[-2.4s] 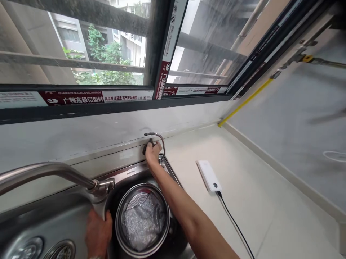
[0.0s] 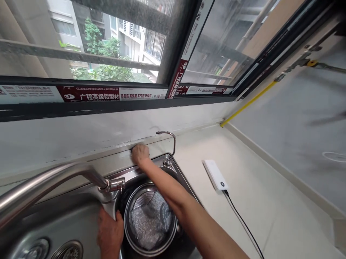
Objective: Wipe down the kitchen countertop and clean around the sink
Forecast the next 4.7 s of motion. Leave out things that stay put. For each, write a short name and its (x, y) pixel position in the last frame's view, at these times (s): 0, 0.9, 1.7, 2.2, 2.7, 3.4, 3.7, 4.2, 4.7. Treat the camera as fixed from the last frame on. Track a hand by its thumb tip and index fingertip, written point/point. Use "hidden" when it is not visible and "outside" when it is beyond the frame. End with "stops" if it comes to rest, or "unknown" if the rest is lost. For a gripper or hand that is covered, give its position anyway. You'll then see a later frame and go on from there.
steel wool scrubber: (134, 150) (142, 139) (151, 137) (142, 143) (124, 155) (140, 242) (131, 255) (119, 210) (122, 182)
left hand: (115, 209)/(104, 210) (114, 211)/(104, 211) (114, 211)/(103, 209) (115, 211)/(104, 209) (115, 211)/(104, 209) (112, 220)/(107, 209) outside/(128, 232) (127, 210)/(122, 201) (123, 185)/(122, 175)
right hand: (136, 152)/(136, 152) (143, 138)/(143, 138) (153, 135)/(153, 137) (141, 144)/(145, 143) (125, 154)/(127, 153) (148, 229)/(139, 226) (136, 256)/(131, 248) outside outside

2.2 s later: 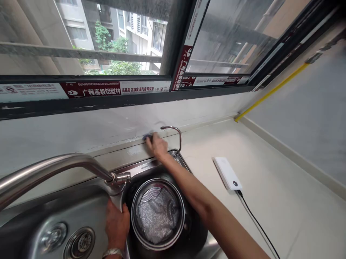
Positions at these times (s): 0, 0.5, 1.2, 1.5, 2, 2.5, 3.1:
steel wool scrubber: (148, 138) (130, 150) (143, 234) (135, 246) (124, 202) (127, 176) (149, 230)
left hand: (122, 203)/(113, 201) (123, 203)/(113, 200) (119, 211)/(115, 200) outside/(133, 224) (132, 203)/(128, 194) (128, 178)/(128, 169) (148, 221)/(151, 213)
right hand: (147, 139)/(151, 138) (131, 149)/(133, 149) (151, 223)/(144, 218) (139, 247)/(135, 238) outside outside outside

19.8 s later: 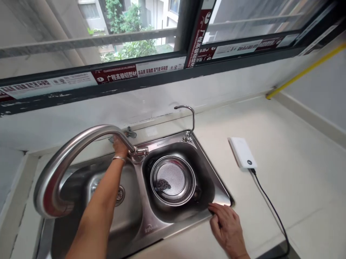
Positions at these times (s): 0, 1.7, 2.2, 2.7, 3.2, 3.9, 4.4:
silver-grey dishcloth: hidden hidden (135, 129) (139, 129) (144, 129) (143, 129) (169, 123)
right hand: (214, 214)/(208, 208) (213, 214)/(208, 208) (214, 213)/(207, 207) (214, 211)/(207, 206) (212, 209)/(205, 205) (147, 137)/(135, 131) (164, 131)/(160, 126)

